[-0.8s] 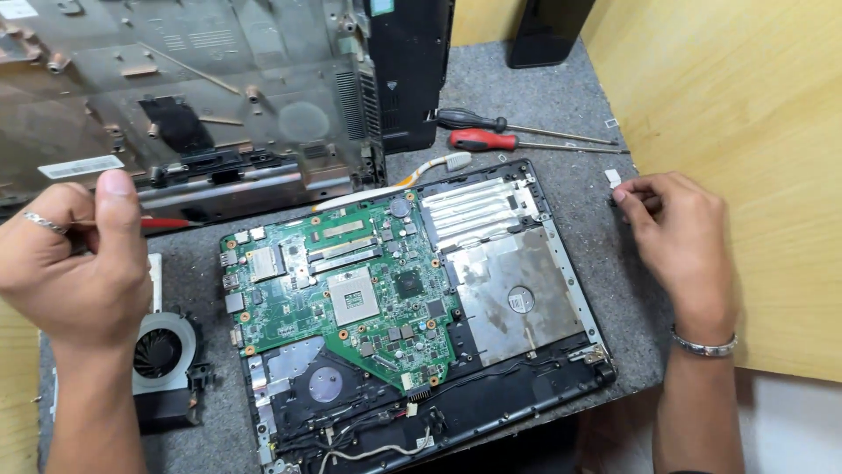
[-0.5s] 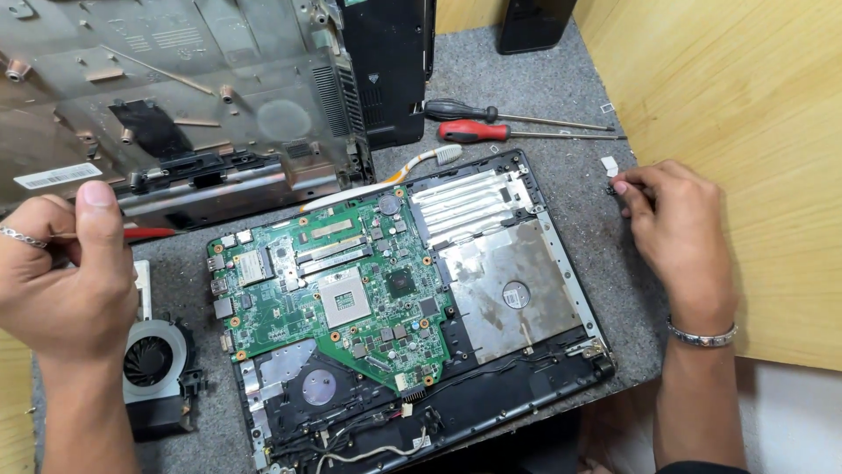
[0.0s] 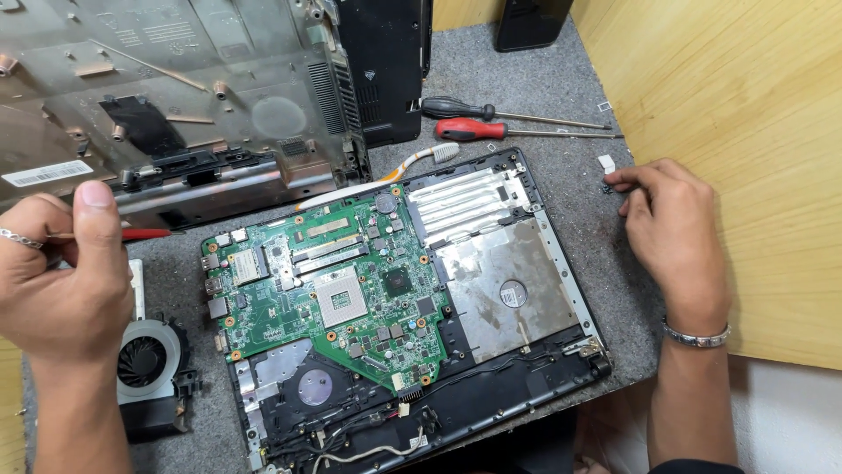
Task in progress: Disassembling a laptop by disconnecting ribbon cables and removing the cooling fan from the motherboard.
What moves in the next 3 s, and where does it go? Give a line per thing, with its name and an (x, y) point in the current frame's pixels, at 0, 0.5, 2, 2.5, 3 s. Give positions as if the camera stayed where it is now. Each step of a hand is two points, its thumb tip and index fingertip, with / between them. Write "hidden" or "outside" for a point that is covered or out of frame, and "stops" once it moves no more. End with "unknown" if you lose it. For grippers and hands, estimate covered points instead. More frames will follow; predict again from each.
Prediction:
left hand: (90, 187)/(85, 265) (96, 181)/(86, 253) (273, 239)/(279, 225) (266, 247)/(293, 226) (259, 246)/(279, 227)
right hand: (646, 195)/(605, 185) (651, 180)/(619, 166) (395, 245)/(362, 229) (405, 218)/(365, 212) (387, 210)/(355, 208)

